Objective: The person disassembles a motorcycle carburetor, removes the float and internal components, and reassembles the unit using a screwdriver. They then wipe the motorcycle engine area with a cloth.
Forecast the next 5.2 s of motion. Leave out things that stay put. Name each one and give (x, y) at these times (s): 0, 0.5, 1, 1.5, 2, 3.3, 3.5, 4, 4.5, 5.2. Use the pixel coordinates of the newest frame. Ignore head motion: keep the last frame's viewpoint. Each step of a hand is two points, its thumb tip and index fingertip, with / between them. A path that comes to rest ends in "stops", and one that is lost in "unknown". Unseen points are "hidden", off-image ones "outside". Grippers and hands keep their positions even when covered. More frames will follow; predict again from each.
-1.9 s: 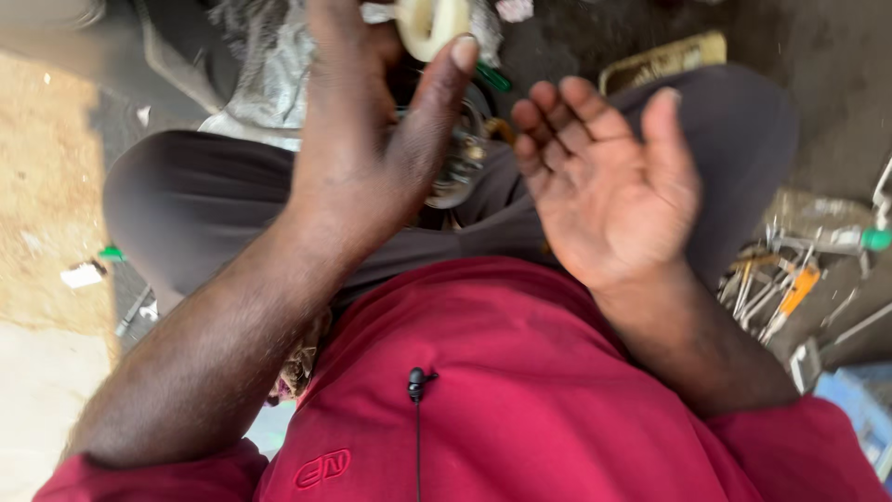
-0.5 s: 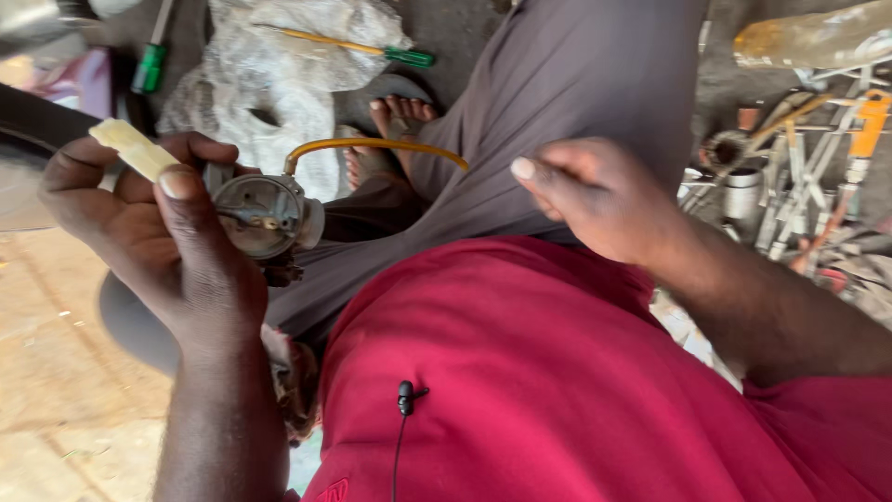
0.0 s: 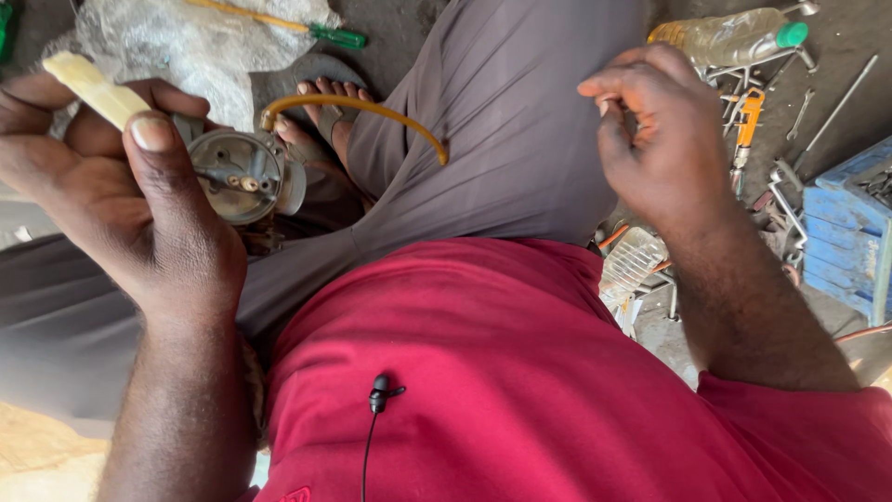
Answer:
metal carburetor body with orange hose: (237, 177) (237, 166) (240, 167) (247, 169) (244, 162) (266, 164) (227, 160) (216, 164) (200, 145) (214, 138)
cream plastic ring-shaped float: (98, 91) (120, 96) (127, 105) (137, 106) (131, 96) (188, 104) (204, 100) (244, 90) (245, 56) (251, 57)
tiny metal float needle valve: (604, 106) (598, 93) (592, 80) (603, 83) (612, 72) (239, 73) (246, 65) (263, 46) (279, 28) hidden
left hand: (166, 127)/(93, 103) (179, 133)/(103, 112) (191, 140)/(110, 115) (206, 137)/(120, 111) (204, 130)/(114, 101) (253, 147)/(118, 72) (261, 138)/(139, 77) (281, 155)/(177, 88) (269, 135)/(162, 85) (276, 118)/(176, 94)
right hand: (615, 106)/(591, 90) (606, 96)/(586, 68) (602, 96)/(597, 73) (628, 94)/(616, 72) (633, 72)/(618, 66) (265, 65)/(277, 51) (247, 78)/(253, 69) (279, 80)/(267, 88) (298, 38)/(301, 34) (301, 26)/(297, 11)

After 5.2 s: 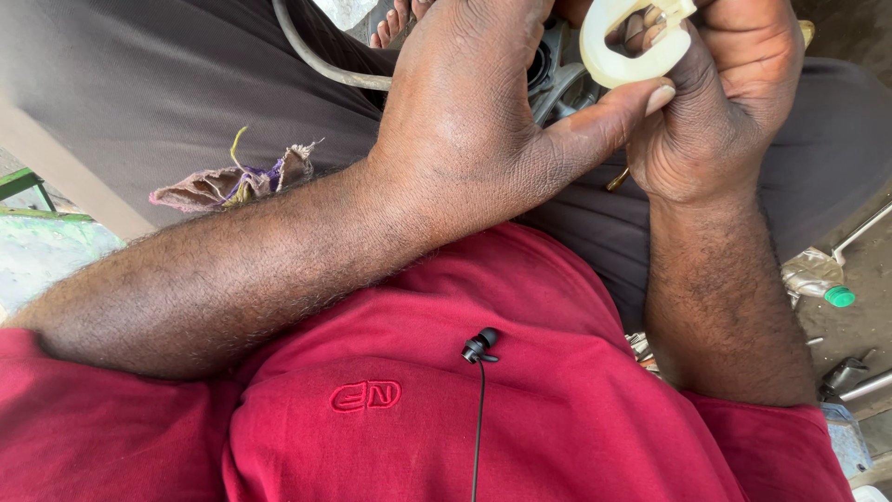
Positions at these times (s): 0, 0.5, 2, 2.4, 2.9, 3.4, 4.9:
metal carburetor body with orange hose: (562, 77) (547, 72) (550, 131) (582, 127) (571, 134) (558, 121) (638, 65)
cream plastic ring-shaped float: (634, 35) (615, 35) outside outside outside outside outside
left hand: (630, 113)/(586, 20) (605, 105)/(567, 5) outside outside outside outside unknown
right hand: (679, 44)/(667, 20) (657, 49)/(665, 1) (540, 191)/(578, 79) (567, 184)/(607, 67) (531, 198)/(587, 89) (532, 160)/(584, 39) (635, 123)/outside

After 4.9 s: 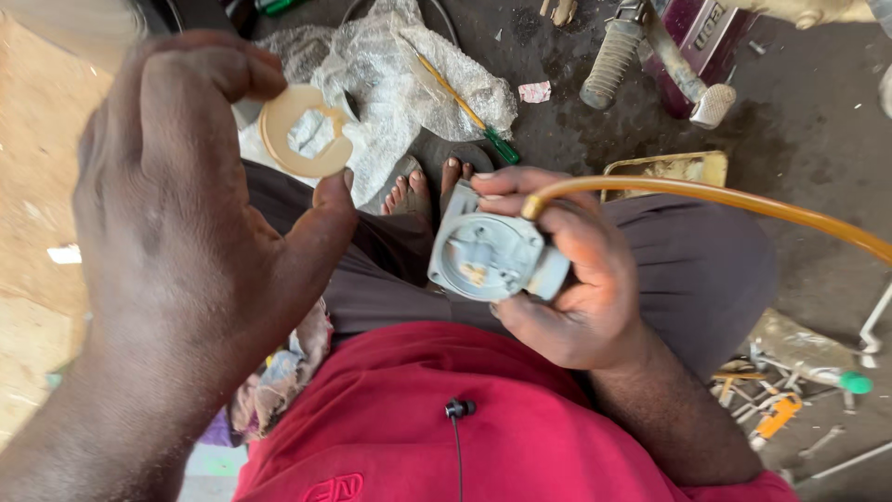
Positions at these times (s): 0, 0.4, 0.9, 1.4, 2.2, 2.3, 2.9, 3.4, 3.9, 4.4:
metal carburetor body with orange hose: (491, 254) (532, 305) (560, 428) (554, 211) (489, 208) (480, 211) (470, 211) (471, 215) (390, 273) (370, 359)
cream plastic ring-shaped float: (307, 131) (292, 182) (306, 164) (301, 192) (362, 262) (349, 267) (426, 352) (452, 295) (357, 240) (202, 342)
left hand: (319, 187)/(250, 97) (316, 226)/(236, 157) (321, 208)/(264, 128) (312, 232)/(255, 160) (378, 328)/(350, 183) (386, 355)/(362, 193) (476, 428)/(412, 275) (518, 362)/(426, 232) (400, 326)/(338, 179) (236, 416)/(180, 297)
right hand: (502, 288)/(500, 215) (522, 343)/(550, 248) (607, 416)/(643, 314) (539, 241)/(576, 169) (496, 249)/(490, 175) (494, 252)/(484, 184) (472, 254)/(469, 176) (476, 256)/(470, 193) (400, 309)/(380, 229) (368, 351)/(355, 325)

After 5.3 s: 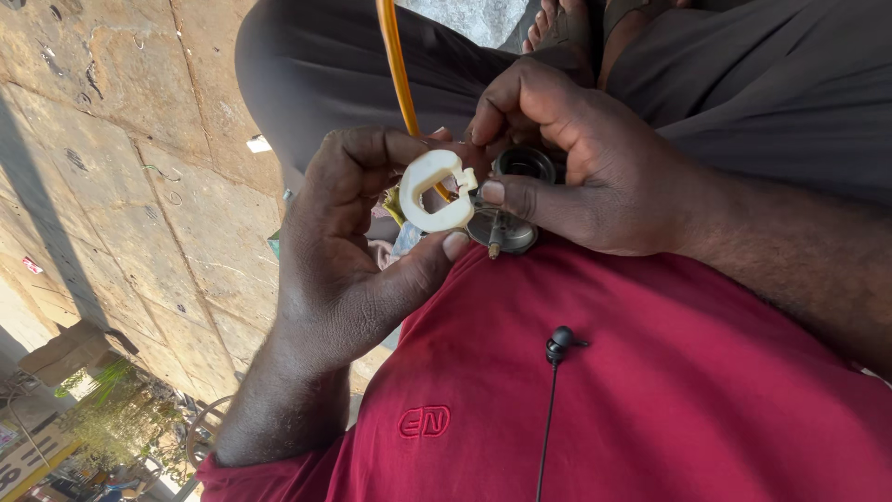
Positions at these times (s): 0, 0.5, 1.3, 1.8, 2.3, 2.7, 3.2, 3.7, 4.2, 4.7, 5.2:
metal carburetor body with orange hose: (513, 206) (518, 206) (524, 202) (520, 209) (526, 200) (522, 149) (564, 33) outside (640, 6) (632, 25) (619, 10)
cream plastic ring-shaped float: (438, 191) (453, 187) (464, 185) (462, 184) (457, 179) (328, 155) hidden hidden (625, 58) (566, 30) (498, 11)
left hand: (468, 241)/(420, 155) (476, 237)/(433, 150) (488, 236)/(446, 140) (487, 236)/(442, 143) (477, 231)/(438, 140) (363, 237)/(334, 74) unknown
right hand: (482, 196)/(471, 139) (501, 208)/(484, 186) (513, 191)/(496, 185) (513, 143)/(504, 154) (559, 242)/(470, 160) (545, 185)/(499, 103) (597, 87)/outside (647, 47)/outside (652, 94)/outside (641, 122)/outside (630, 103)/outside

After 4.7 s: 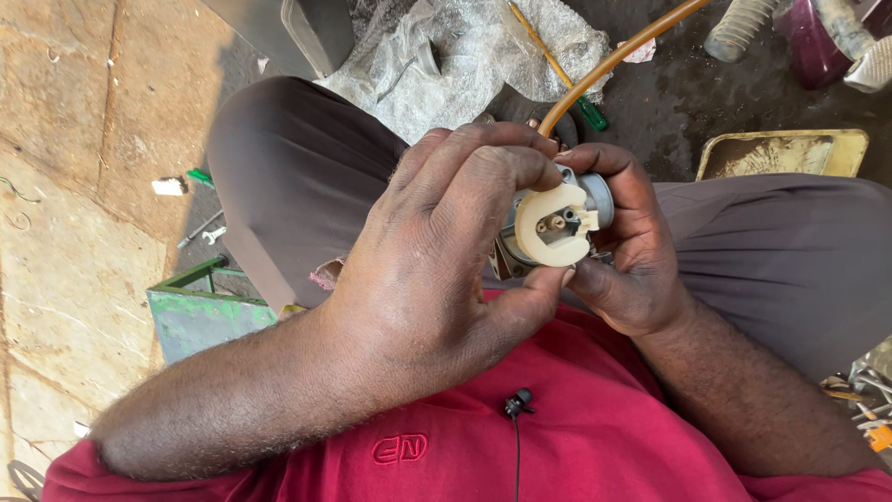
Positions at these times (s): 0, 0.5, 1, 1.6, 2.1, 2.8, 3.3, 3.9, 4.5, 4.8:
metal carburetor body with orange hose: (569, 212) (562, 201) (547, 193) (549, 193) (513, 191) (503, 194) (500, 205) (515, 212) (508, 224) (508, 225)
cream plastic ring-shaped float: (553, 224) (518, 205) (477, 191) (509, 185) (482, 156) (470, 172) (499, 194) (508, 203) (517, 205) (520, 207)
left hand: (549, 283)/(543, 175) (529, 261)/(501, 152) (491, 255)/(458, 134) (510, 247)/(476, 139) (508, 196)/(449, 138) (499, 217)/(437, 149) (524, 245)/(474, 160) (533, 252)/(486, 169) (534, 254)/(491, 167) (537, 255)/(501, 169)
right hand: (574, 273)/(572, 169) (569, 261)/(570, 160) (549, 248)/(555, 151) (546, 244)/(556, 144) (510, 240)/(529, 158) (517, 226)/(544, 174) (515, 218)/(533, 190) (532, 227)/(544, 206) (535, 211)/(540, 201) (544, 218)/(537, 208)

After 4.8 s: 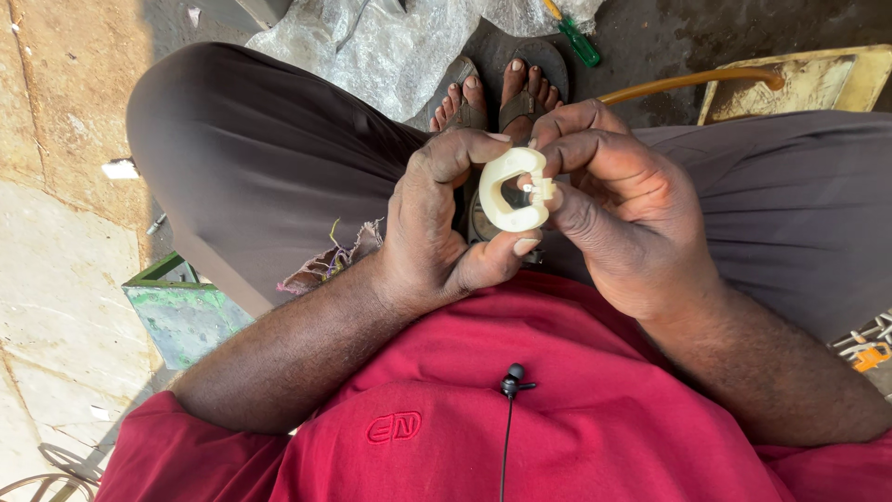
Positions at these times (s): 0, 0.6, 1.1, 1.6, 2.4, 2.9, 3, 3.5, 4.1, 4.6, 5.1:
metal carburetor body with orange hose: (502, 212) (460, 224) (464, 220) (481, 217) (502, 189) (518, 200) (518, 203) (513, 208) (509, 212) stops
cream plastic ring-shaped float: (516, 190) (497, 195) (496, 193) (495, 190) (460, 163) (493, 185) (497, 192) (487, 207) (485, 211) stops
left hand: (537, 244)/(490, 145) (516, 250)/(471, 162) (514, 247)/(468, 160) (521, 239)/(470, 149) (484, 209)/(418, 128) (514, 225)/(463, 142) (516, 231)/(470, 157) (502, 243)/(466, 171) (500, 246)/(467, 173) (507, 245)/(468, 176) (507, 249)/(466, 183)
right hand: (546, 207)/(536, 192) (540, 198)/(522, 197) (542, 198)/(519, 193) (546, 203)/(529, 151) (496, 244)/(513, 145) (502, 251)/(517, 151) (503, 249)/(518, 150) (502, 255)/(523, 154) (503, 260)/(524, 157) stops

